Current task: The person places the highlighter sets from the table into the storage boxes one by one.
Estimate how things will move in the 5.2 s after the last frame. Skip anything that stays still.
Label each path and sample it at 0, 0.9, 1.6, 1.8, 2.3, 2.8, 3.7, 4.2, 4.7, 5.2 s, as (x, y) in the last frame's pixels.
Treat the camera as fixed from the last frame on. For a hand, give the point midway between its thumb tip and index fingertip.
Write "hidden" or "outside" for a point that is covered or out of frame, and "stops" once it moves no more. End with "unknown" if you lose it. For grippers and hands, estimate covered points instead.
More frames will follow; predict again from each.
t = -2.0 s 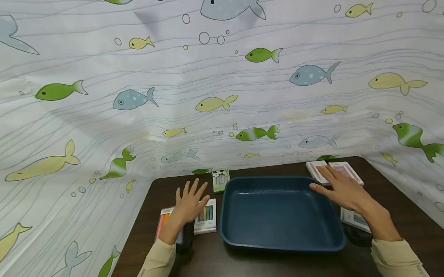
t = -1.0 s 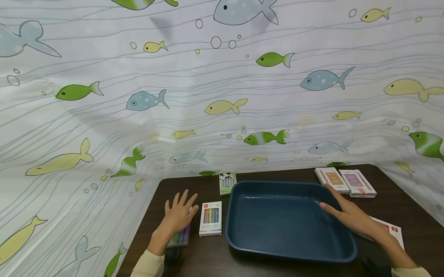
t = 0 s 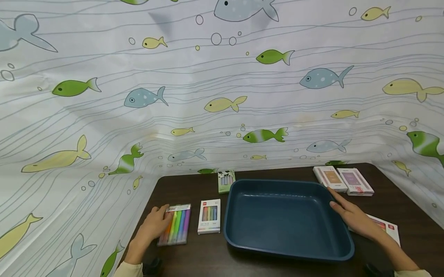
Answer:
clear pack of rainbow highlighters: (175, 225) (175, 225) (175, 225) (176, 223) (176, 224) (181, 227) (191, 219) (203, 217) (213, 214) (219, 214)
left hand: (166, 211) (171, 223) (170, 218) (170, 212) (173, 213) (174, 214) (183, 204) (195, 201) (205, 198) (212, 198)

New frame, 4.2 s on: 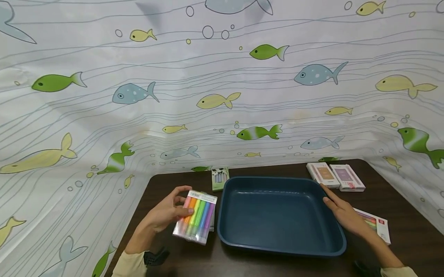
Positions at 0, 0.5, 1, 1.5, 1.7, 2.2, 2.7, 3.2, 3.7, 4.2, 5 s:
clear pack of rainbow highlighters: (196, 217) (206, 214) (212, 214) (221, 214) (224, 215) (235, 216) (250, 217) stops
left hand: (188, 200) (198, 197) (205, 197) (214, 196) (217, 198) (224, 197) (221, 194) (208, 196) (200, 199) (198, 199) (195, 200)

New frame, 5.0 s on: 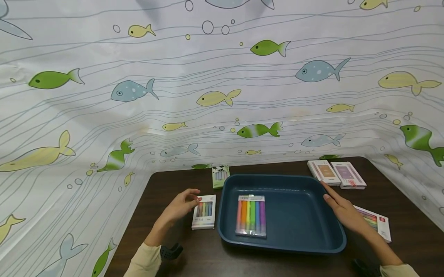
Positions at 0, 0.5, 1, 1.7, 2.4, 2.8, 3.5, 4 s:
left hand: (195, 199) (194, 199) (197, 202) (199, 210) (200, 209) (199, 207) (196, 206) (193, 203)

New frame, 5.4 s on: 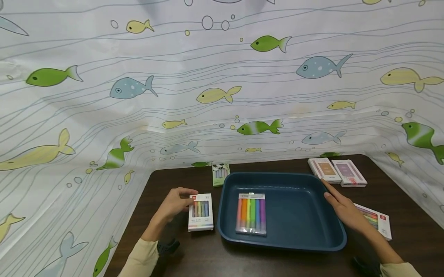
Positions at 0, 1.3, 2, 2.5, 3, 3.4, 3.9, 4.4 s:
white box of pastel highlighters: (201, 212) (203, 211) (207, 211) (212, 211) (216, 211) (218, 209) (225, 209) (229, 210)
left hand: (191, 199) (195, 197) (200, 196) (205, 196) (209, 195) (211, 193) (218, 193) (222, 194)

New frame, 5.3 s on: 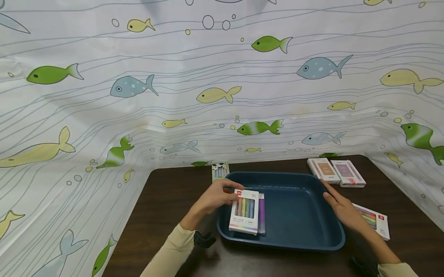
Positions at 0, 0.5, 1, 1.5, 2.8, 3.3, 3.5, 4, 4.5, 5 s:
left hand: (238, 195) (238, 193) (232, 186) (219, 181) (212, 179) (210, 177) (211, 176) (211, 177) (214, 180) (215, 181)

